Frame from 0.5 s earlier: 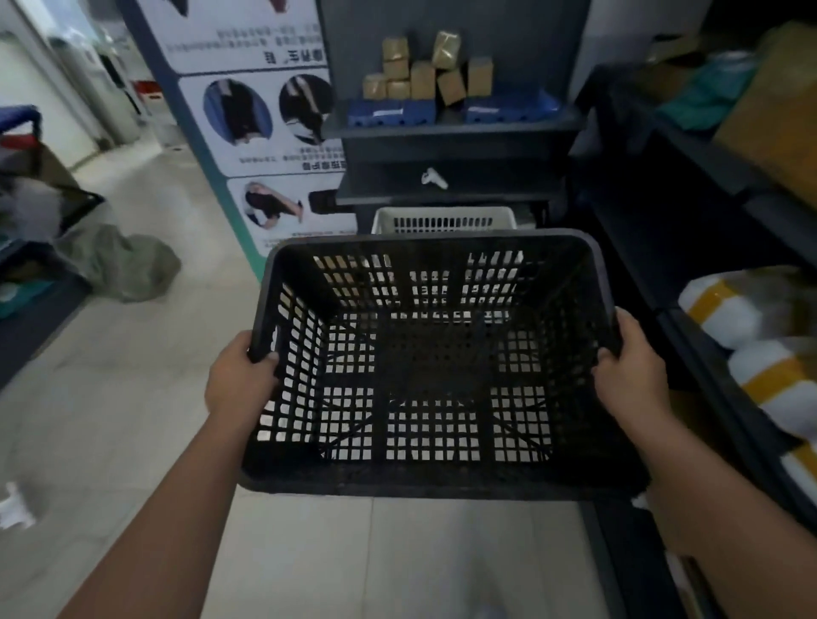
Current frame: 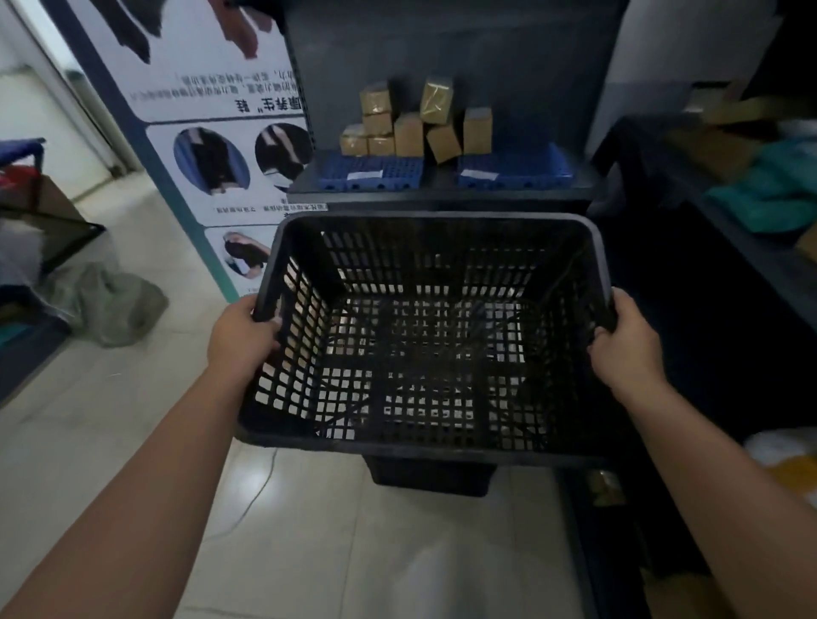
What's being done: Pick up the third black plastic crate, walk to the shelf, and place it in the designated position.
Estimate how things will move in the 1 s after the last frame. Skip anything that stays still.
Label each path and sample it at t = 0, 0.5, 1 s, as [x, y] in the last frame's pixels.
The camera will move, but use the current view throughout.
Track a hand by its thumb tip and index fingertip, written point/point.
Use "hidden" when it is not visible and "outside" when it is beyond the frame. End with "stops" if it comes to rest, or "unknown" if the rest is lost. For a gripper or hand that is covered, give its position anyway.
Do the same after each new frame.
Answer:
black plastic crate: [429, 336] [434, 263] [427, 273]
left hand: [278, 318]/[275, 302] [321, 250]/[322, 241] [327, 261]/[326, 253]
right hand: [603, 326]/[604, 288] [557, 251]/[562, 226] [532, 257]/[523, 241]

